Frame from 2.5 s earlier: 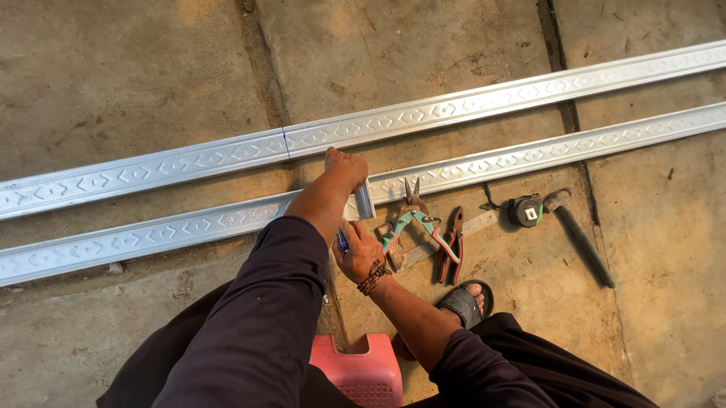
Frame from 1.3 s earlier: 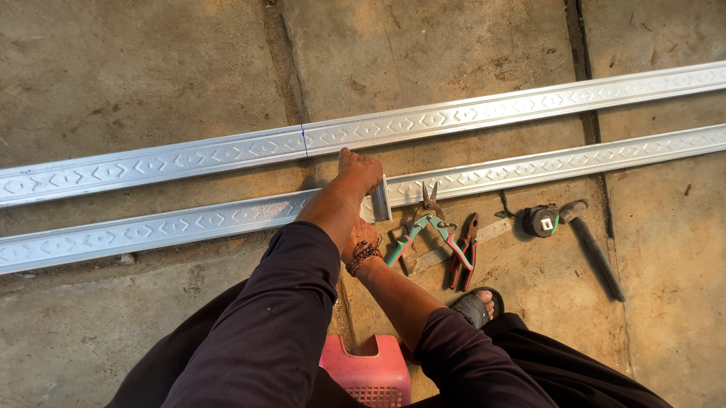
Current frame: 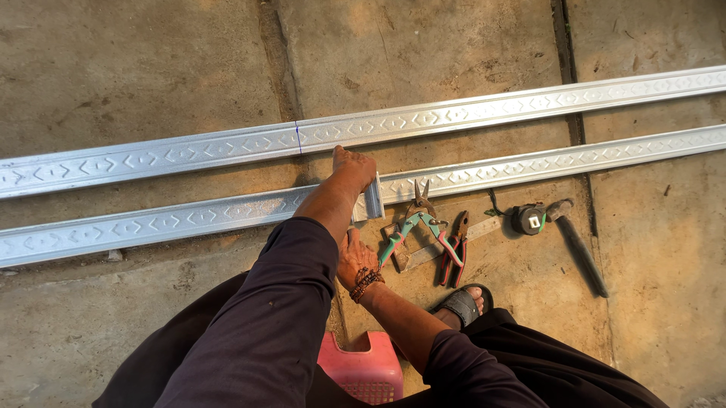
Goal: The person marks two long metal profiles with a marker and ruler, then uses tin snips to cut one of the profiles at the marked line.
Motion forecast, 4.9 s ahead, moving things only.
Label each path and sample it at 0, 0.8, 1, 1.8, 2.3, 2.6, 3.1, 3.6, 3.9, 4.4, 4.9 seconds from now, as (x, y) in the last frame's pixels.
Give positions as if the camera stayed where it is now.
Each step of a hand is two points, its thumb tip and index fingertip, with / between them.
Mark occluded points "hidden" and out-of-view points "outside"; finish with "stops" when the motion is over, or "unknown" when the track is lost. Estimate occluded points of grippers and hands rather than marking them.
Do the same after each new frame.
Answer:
short metal profile offcut: (369, 199) (366, 197) (366, 199) (366, 199) (366, 199) (366, 199) (366, 199) (366, 199) (366, 199) (360, 176) (316, 149)
blue marker: hidden (369, 234) (405, 200) (412, 166) (415, 145) (396, 129) (411, 130) (408, 135) (395, 172) (382, 172) (338, 141)
left hand: (356, 184)/(359, 183) (348, 179)/(355, 178) (307, 118)/(310, 116) (266, 182)/(253, 128) (256, 166)/(253, 147) (258, 155)/(254, 142) (263, 151)/(263, 149) (265, 140)/(267, 151) (270, 145)/(270, 138) (292, 159)/(287, 154) (308, 155)/(294, 153)
right hand: (325, 252)/(346, 236) (362, 224)/(367, 233) (396, 196)/(396, 204) (370, 159)/(375, 120) (372, 146)/(371, 118) (377, 124)/(376, 118) (390, 132)/(389, 132) (391, 129)/(391, 127) (375, 180)/(397, 177) (373, 178)/(386, 187) (325, 150)/(347, 151)

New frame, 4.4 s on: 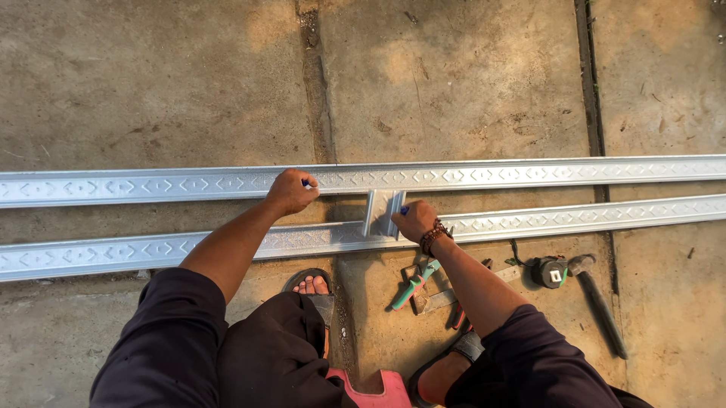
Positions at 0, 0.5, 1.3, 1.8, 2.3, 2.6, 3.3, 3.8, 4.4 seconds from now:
short metal profile offcut: (383, 214) (344, 186) stops
blue marker: (405, 211) (365, 178) stops
blue marker cap: (306, 184) (314, 184) (317, 181) (318, 187) (318, 185) (319, 186) (318, 183) stops
left hand: (319, 192)/(315, 187) (336, 190)/(322, 186) (330, 188)/(320, 184) (331, 195)/(319, 189) (331, 192)/(322, 190) (332, 193)/(322, 189) (332, 193)/(321, 182) (333, 191)/(322, 180) (332, 192)/(324, 155)
right hand: (396, 216)/(407, 226) (352, 186)/(372, 188) (350, 185)/(366, 188) (350, 190)/(368, 194) (351, 189)/(366, 196) (352, 189)/(368, 194) (352, 188)/(368, 193) stops

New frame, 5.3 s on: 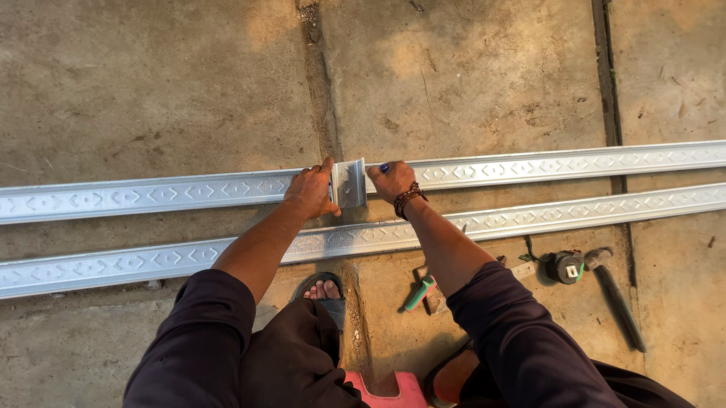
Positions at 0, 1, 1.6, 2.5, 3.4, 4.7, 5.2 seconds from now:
short metal profile offcut: (349, 184) (351, 183) (350, 184) (349, 184) (345, 170) (342, 189) (341, 184)
blue marker: (385, 169) (383, 172) (385, 192) (383, 213) (337, 187) (336, 142) (320, 136)
right hand: (369, 171)/(382, 182) (377, 167)/(380, 169) (383, 185)/(385, 187) (380, 209)/(383, 207) (323, 196)/(335, 189) (316, 152)/(337, 151) (300, 140)/(325, 133)

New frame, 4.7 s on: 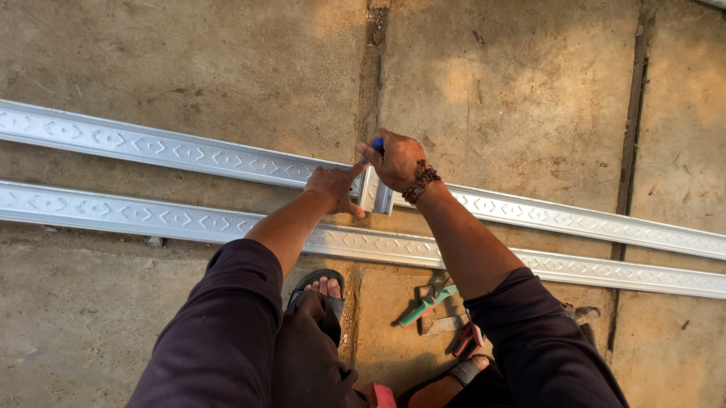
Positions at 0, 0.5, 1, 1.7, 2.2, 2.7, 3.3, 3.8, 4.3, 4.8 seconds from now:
short metal profile offcut: (375, 193) (379, 190) (377, 192) (379, 252) (425, 360) (411, 344) (419, 355) stops
blue marker: (377, 146) (359, 135) (353, 132) (487, 224) (486, 268) (499, 329) (461, 288) (517, 328) (495, 302) (471, 273)
blue marker cap: hidden hidden hidden hidden hidden hidden (397, 288) (403, 329) stops
teal-handled tin snips: (436, 299) (436, 299) (436, 299) (436, 299) (436, 299) (436, 299) (453, 285) (509, 320) (519, 329) (519, 329)
red and black pliers: (467, 338) (467, 338) (467, 338) (467, 338) (467, 338) (467, 338) (467, 338) (467, 338) (479, 324) (484, 318)
steel try square ruler: (450, 323) (450, 323) (450, 323) (450, 323) (450, 323) (450, 323) (450, 323) (450, 323) (461, 322) (489, 311)
left hand: (363, 219)/(362, 163) (362, 219)/(366, 156) (362, 220)/(364, 158) (350, 270)/(374, 228) (398, 371)/(418, 322) (384, 362)/(411, 309) (388, 289)/(387, 274) (401, 307)/(418, 289) (426, 312)/(427, 307) (412, 295)/(416, 298)
right hand: (356, 151)/(374, 154) (340, 134)/(364, 134) (336, 137)/(357, 135) (513, 209)/(496, 221) (518, 244)/(496, 260) (528, 304)/(512, 309) (451, 300)/(461, 293) (511, 338)/(522, 338) (461, 314)/(481, 311) (476, 305)/(489, 316)

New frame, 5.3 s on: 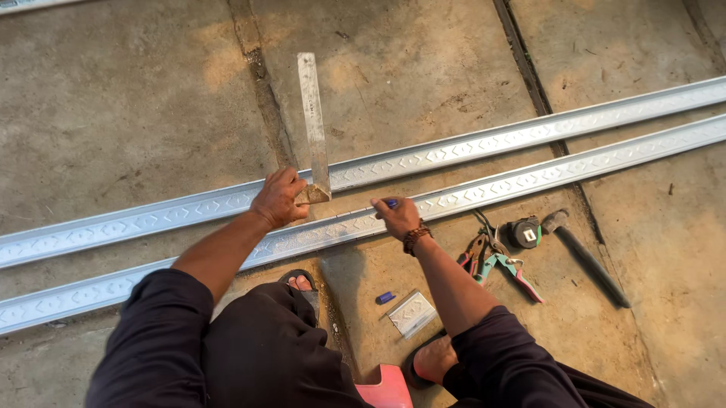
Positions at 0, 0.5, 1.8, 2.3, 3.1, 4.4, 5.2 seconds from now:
blue marker: (388, 206) (343, 212) (336, 207) (338, 206) (335, 207) (341, 177) (338, 175)
steel try square ruler: (314, 130) (311, 166) (308, 156) stops
left hand: (308, 211)/(307, 186) (311, 231)/(309, 207) (308, 231)/(310, 183) stops
right hand: (375, 201)/(378, 207) (326, 217)/(331, 219) (326, 213)/(333, 213) (325, 214)/(332, 212) (325, 214)/(331, 208) (335, 176)/(338, 174) (330, 172)/(335, 172)

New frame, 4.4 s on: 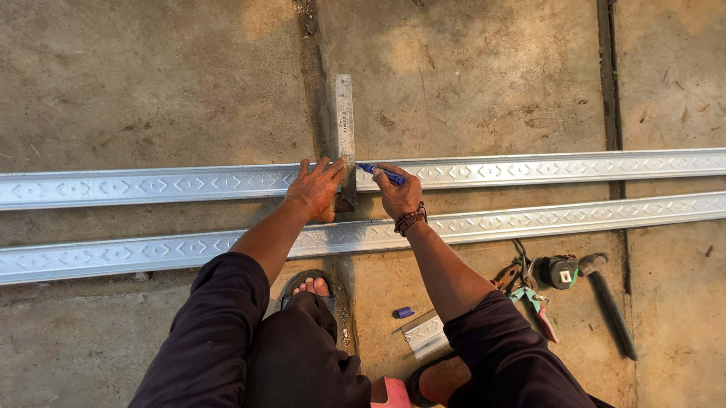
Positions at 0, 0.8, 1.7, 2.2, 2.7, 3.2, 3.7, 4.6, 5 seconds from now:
blue marker: (381, 173) (378, 170) (380, 200) (380, 202) (379, 195) (380, 168) (378, 166) (351, 196) (332, 203)
steel try square ruler: (346, 141) (347, 140) (347, 140) (348, 140) (347, 140) (347, 140) (347, 140) (342, 139) (322, 139)
left hand: (329, 221)/(342, 169) (330, 223)/(343, 169) (331, 221)/(343, 169) (331, 222)/(344, 169) (330, 222)/(343, 170) (331, 224)/(343, 169) (331, 224)/(344, 170) (323, 224)/(336, 172) (307, 225)/(326, 169)
right hand: (375, 172)/(377, 168) (371, 167)/(374, 165) (372, 198)/(374, 195) (373, 200)/(375, 198) (371, 194)/(374, 193) (372, 165)/(376, 163) (369, 164)/(373, 164) (341, 211)/(343, 191) (324, 217)/(323, 198)

